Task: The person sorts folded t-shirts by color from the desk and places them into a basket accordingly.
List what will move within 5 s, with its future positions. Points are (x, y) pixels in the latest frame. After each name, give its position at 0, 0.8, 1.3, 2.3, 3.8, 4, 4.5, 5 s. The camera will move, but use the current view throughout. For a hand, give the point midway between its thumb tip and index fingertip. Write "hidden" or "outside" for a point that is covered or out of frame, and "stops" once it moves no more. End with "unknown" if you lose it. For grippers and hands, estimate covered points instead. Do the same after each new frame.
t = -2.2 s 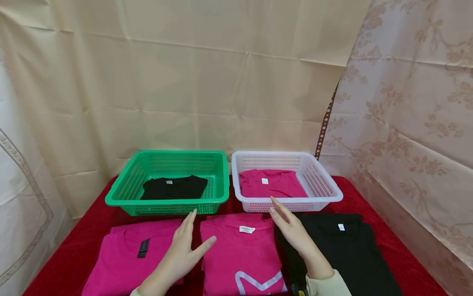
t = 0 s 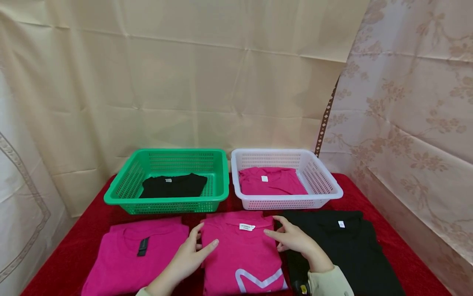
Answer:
pink t-shirt with star print: (242, 254) (242, 253) (242, 253) (242, 253) (245, 248) (245, 247) (242, 245) (241, 242)
left hand: (211, 232) (215, 240) (217, 246) (216, 245) (215, 233) (215, 233) (213, 229) (212, 227)
right hand: (270, 225) (267, 228) (260, 234) (257, 233) (266, 226) (266, 226) (265, 225) (263, 222)

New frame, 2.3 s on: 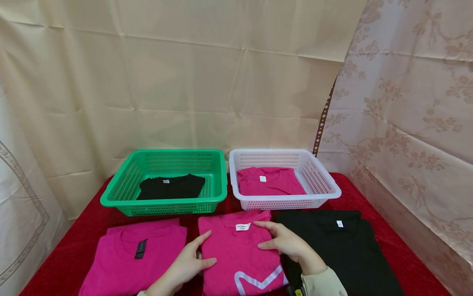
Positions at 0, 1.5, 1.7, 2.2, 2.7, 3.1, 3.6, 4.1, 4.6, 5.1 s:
pink t-shirt with star print: (241, 254) (243, 249) (243, 249) (241, 246) (240, 243) (243, 236) (247, 225) (252, 214) (255, 203) (260, 190)
left hand: (214, 246) (213, 235) (213, 234) (211, 231) (210, 228) (213, 221) (217, 212) (222, 203) (225, 193) (232, 182)
right hand: (255, 234) (264, 227) (265, 227) (263, 226) (261, 223) (265, 216) (269, 206) (275, 195) (281, 184) (288, 171)

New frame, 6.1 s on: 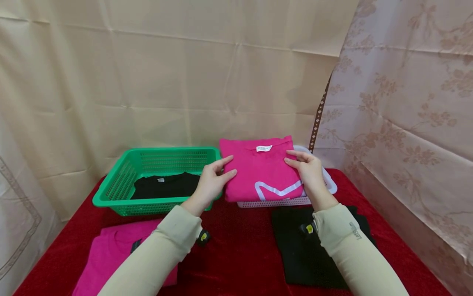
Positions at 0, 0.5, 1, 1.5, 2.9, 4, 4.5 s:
pink t-shirt with star print: (261, 169) (264, 164) (264, 163) (261, 166) (263, 180) stops
left hand: (236, 163) (239, 161) (241, 161) (238, 165) (237, 164) (230, 165) (220, 171)
right hand: (288, 153) (291, 150) (289, 150) (285, 154) (289, 160) (277, 162) (264, 170)

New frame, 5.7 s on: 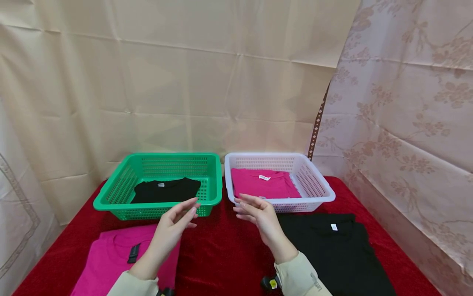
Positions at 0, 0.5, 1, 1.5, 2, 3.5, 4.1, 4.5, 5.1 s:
left hand: (197, 204) (181, 213) (157, 225) (140, 240) (127, 245) (101, 251) (106, 253) (110, 252) (113, 254)
right hand: (241, 199) (235, 209) (222, 222) (213, 229) (208, 232) (186, 242) (177, 247) (173, 246) (167, 251)

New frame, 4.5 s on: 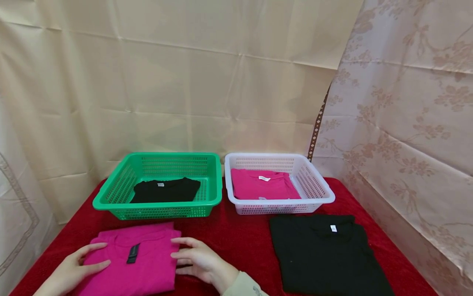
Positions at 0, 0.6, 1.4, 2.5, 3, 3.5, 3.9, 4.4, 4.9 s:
magenta t-shirt with black label: (131, 261) (130, 261) (131, 260) (140, 256) (146, 252) (151, 248) (157, 243) (169, 236) (179, 229)
left hand: (109, 252) (112, 254) (114, 254) (120, 246) (123, 243) (127, 239) (130, 231) (139, 222) (147, 211)
right hand: (172, 247) (166, 251) (166, 252) (177, 246) (184, 243) (191, 235) (198, 227) (210, 216) (220, 209)

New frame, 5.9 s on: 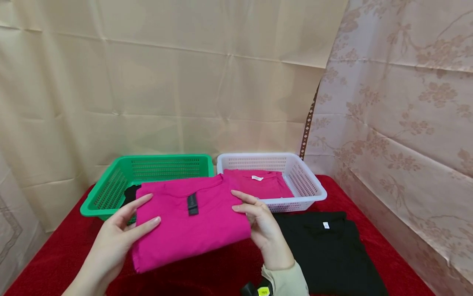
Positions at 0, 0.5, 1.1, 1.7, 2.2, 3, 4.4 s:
magenta t-shirt with black label: (191, 220) (203, 213) (219, 207) (230, 202) (237, 198) (243, 187) (249, 170)
left hand: (155, 205) (167, 199) (184, 195) (196, 190) (206, 188) (214, 180) (223, 167)
right hand: (234, 198) (244, 193) (258, 188) (266, 186) (271, 184) (275, 172) (278, 158)

